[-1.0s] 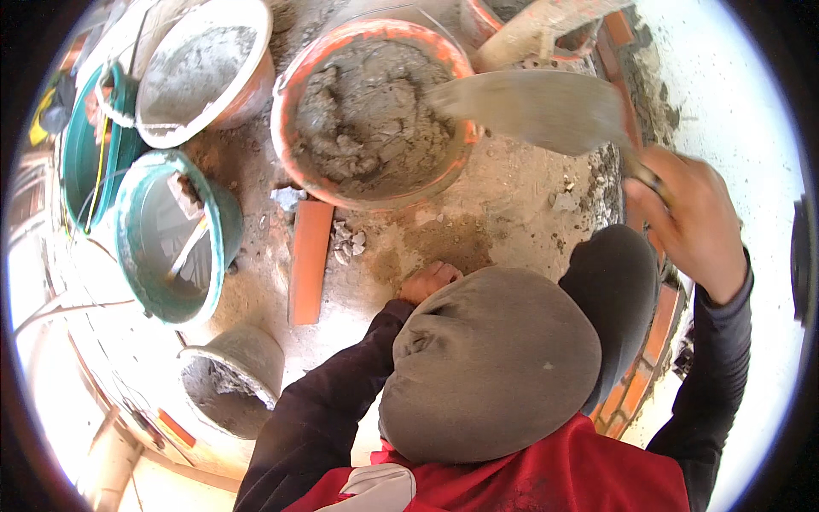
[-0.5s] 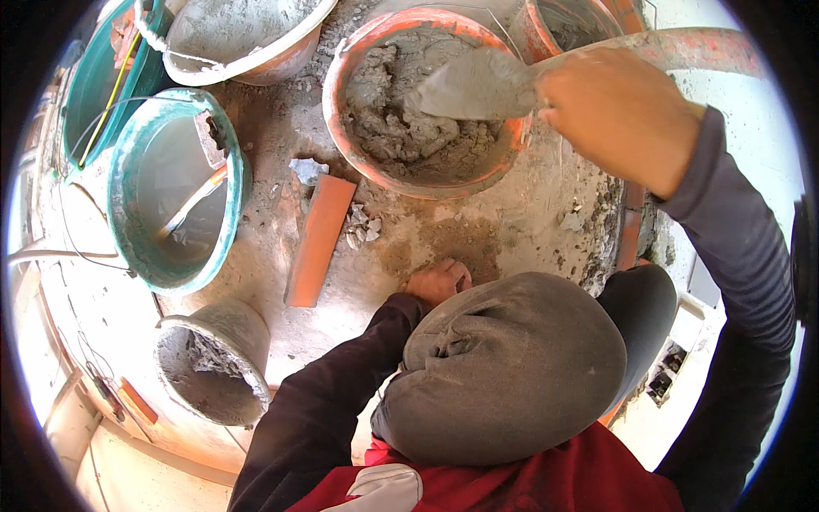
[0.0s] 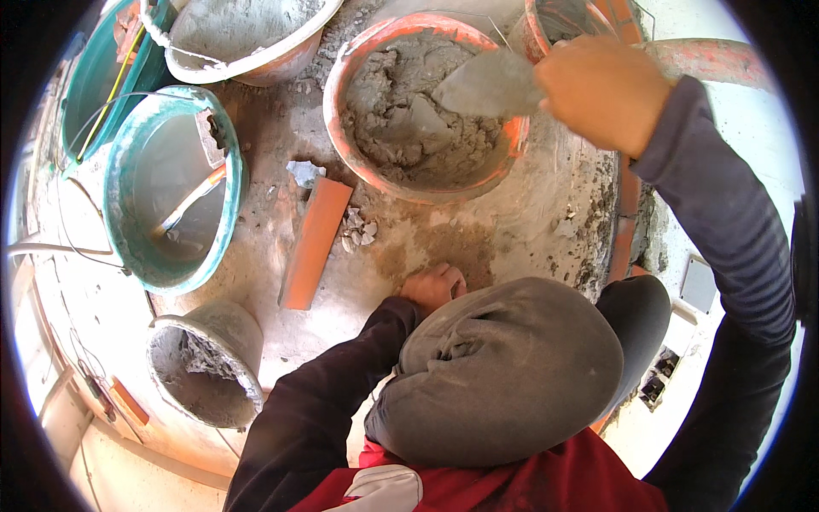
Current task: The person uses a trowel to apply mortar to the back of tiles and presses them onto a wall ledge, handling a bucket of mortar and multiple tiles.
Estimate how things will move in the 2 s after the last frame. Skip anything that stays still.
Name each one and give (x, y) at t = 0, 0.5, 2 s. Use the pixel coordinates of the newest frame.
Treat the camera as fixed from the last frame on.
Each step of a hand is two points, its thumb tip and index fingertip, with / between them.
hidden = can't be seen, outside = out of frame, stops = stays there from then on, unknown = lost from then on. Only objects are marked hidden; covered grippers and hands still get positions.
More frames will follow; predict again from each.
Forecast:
metal trowel with wooden handle: (495, 84) (463, 138) (633, 247)
left hand: (459, 290)/(456, 286) (456, 293)/(454, 288) (437, 285)/(428, 291)
right hand: (548, 101)/(564, 89) (535, 163)/(557, 168) (628, 271)/(618, 283)

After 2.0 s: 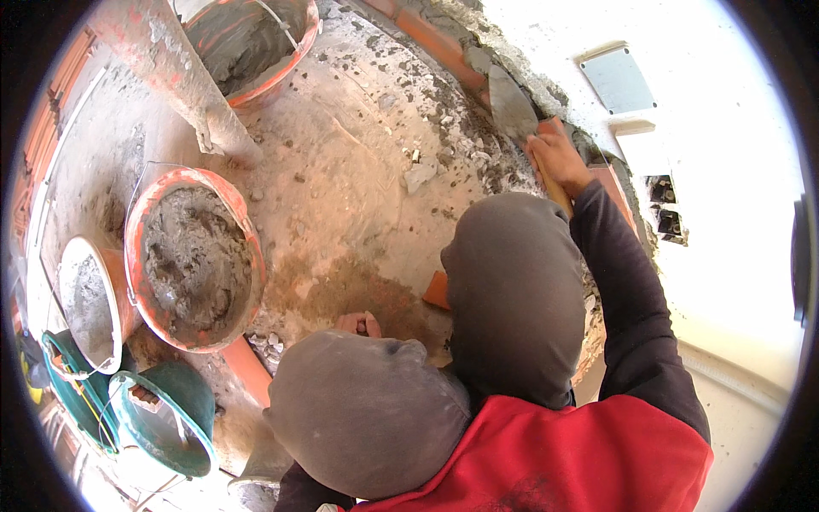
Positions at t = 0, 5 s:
metal trowel with wooden handle: (513, 110) (451, 67)
right hand: (530, 138)/(533, 158) (462, 100)/(467, 115)

